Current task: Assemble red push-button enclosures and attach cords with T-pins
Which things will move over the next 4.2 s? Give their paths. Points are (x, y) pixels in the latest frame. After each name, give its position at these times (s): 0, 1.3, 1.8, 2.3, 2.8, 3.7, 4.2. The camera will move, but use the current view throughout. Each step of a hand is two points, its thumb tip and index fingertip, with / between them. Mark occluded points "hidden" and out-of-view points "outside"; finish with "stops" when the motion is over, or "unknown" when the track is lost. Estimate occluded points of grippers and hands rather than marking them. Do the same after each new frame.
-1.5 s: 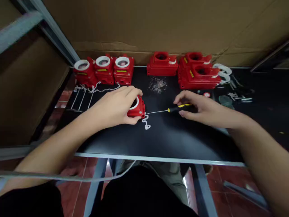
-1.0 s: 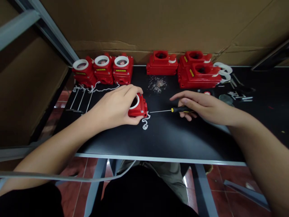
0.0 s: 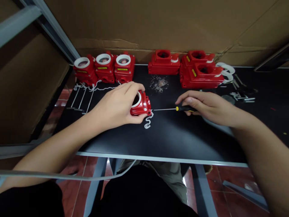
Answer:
red push-button enclosure with white ring: (140, 104) (138, 106) (135, 104) (135, 105) (135, 104) (133, 101) (133, 100)
black and yellow screwdriver: (180, 108) (176, 106) (171, 109) (171, 107) (171, 107) (172, 103) (172, 101)
white cord: (148, 121) (147, 122) (144, 121) (145, 121) (145, 119) (144, 115) (143, 113)
left hand: (141, 112)/(143, 92) (141, 113)/(145, 98) (138, 113)/(140, 113) (138, 112)/(143, 107) (138, 112)/(139, 105) (139, 109)/(137, 102) (138, 107)/(135, 100)
right hand: (181, 97)/(176, 105) (183, 112)/(182, 105) (177, 109)/(177, 111) (177, 110)/(175, 103) (177, 106)/(180, 113) (182, 96)/(188, 112) (181, 105)/(179, 97)

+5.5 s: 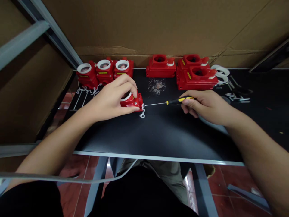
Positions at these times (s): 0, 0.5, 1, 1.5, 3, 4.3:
red push-button enclosure with white ring: (131, 101) (131, 101) (133, 103) (132, 102) (135, 102) (130, 109)
black and yellow screwdriver: (171, 102) (172, 101) (172, 106) (171, 103) (199, 106) (195, 95)
white cord: (143, 112) (144, 110) (145, 114) (144, 112) (155, 112) (157, 106)
left hand: (138, 107)/(134, 100) (138, 107)/(134, 99) (138, 109)/(136, 103) (137, 108)/(136, 102) (147, 109)/(141, 100) (129, 113)/(132, 106)
right hand: (178, 100)/(180, 108) (177, 107)/(179, 98) (185, 96)/(187, 115) (176, 107)/(177, 101) (185, 112)/(187, 104) (171, 97)/(176, 92)

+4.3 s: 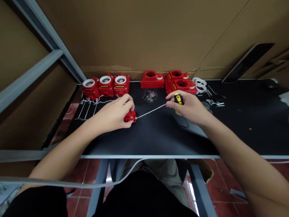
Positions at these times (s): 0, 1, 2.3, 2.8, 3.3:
red push-button enclosure with white ring: (129, 115) (106, 112) stops
black and yellow screwdriver: (180, 102) (172, 111) (175, 111) (165, 106) (164, 109)
white cord: (151, 112) (135, 116) (150, 117) (150, 112) (151, 110)
left hand: (128, 119)/(131, 113) (160, 124)/(163, 117) (160, 117)/(162, 118) (154, 113)/(154, 115) (157, 110)/(154, 113)
right hand: (161, 104)/(166, 100) (159, 118)/(160, 115) (161, 117)/(165, 119) (159, 109)/(154, 103) (159, 108)/(159, 112)

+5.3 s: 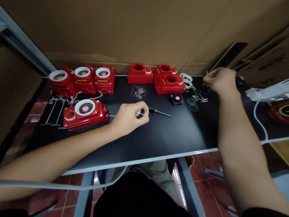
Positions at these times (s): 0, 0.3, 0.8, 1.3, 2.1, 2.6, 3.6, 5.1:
white cord: (138, 113) (139, 111) (137, 108) (137, 106) (141, 107) (141, 107) (146, 112) (147, 118)
metal T-pin: (207, 77) (211, 79) (209, 65) (164, 113) (155, 108) (154, 108) (150, 113) (150, 118)
left hand: (145, 114)/(145, 117) (145, 112)/(145, 114) (147, 107)/(145, 111) (153, 105)/(149, 109) (158, 107)/(150, 110) (157, 109)/(150, 112) (145, 112)/(146, 115) (142, 115)/(143, 120)
right hand: (201, 75)/(205, 81) (206, 77)/(206, 78) (206, 65)/(205, 63) (157, 109)/(159, 110) (153, 112)/(155, 113) (154, 111)/(155, 114) (151, 116)/(152, 117) (150, 120)/(151, 123)

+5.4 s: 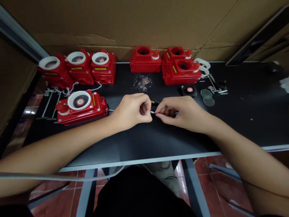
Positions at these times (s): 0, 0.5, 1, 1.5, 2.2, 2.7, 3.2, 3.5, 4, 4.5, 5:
white cord: (152, 112) (152, 113) (142, 113) (135, 116) (136, 116) (134, 113) (140, 104) (138, 100) (138, 105) (134, 119) (139, 109)
metal T-pin: (156, 113) (157, 115) (151, 115) (144, 116) (147, 118) (143, 114) (148, 103) (150, 103) (157, 111) (150, 120) (164, 107)
left hand: (145, 113)/(146, 113) (147, 112)/(145, 108) (144, 107)/(139, 105) (128, 111)/(121, 111) (130, 113)/(126, 113) (126, 108)/(124, 112) (134, 110)/(136, 118) (131, 101)/(132, 113) (137, 103)/(140, 111) (139, 120)/(143, 101) (146, 114)/(139, 117)
right hand: (157, 116)/(157, 117) (159, 116)/(158, 118) (152, 116)/(150, 117) (145, 117)/(143, 119) (134, 124)/(134, 118) (140, 117)/(138, 118) (148, 104)/(140, 106) (149, 106)/(141, 107) (142, 104)/(142, 99) (133, 124)/(131, 123) (140, 109)/(139, 111)

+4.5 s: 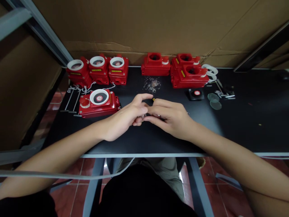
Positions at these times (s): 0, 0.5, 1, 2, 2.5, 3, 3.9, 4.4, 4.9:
white cord: (145, 115) (151, 106) (152, 102) (136, 107) (136, 107) (136, 106) (136, 104) (149, 95) (149, 93)
metal T-pin: (159, 116) (173, 105) (164, 113) (167, 106) (167, 107) (168, 107) (169, 106) (160, 100) (159, 100)
left hand: (151, 114)/(153, 100) (157, 110)/(150, 114) (154, 105)/(154, 109) (149, 109)/(148, 115) (149, 109)/(149, 115) (148, 107)/(148, 114) (150, 106)/(149, 110) (155, 99)/(150, 101) (153, 96)/(149, 96)
right hand: (144, 119)/(141, 119) (151, 106)/(150, 108) (161, 103)/(145, 91) (157, 107)/(146, 106) (156, 107)/(147, 107) (156, 106)/(148, 106) (156, 107)/(149, 107) (157, 103)/(153, 102) (156, 104)/(154, 101)

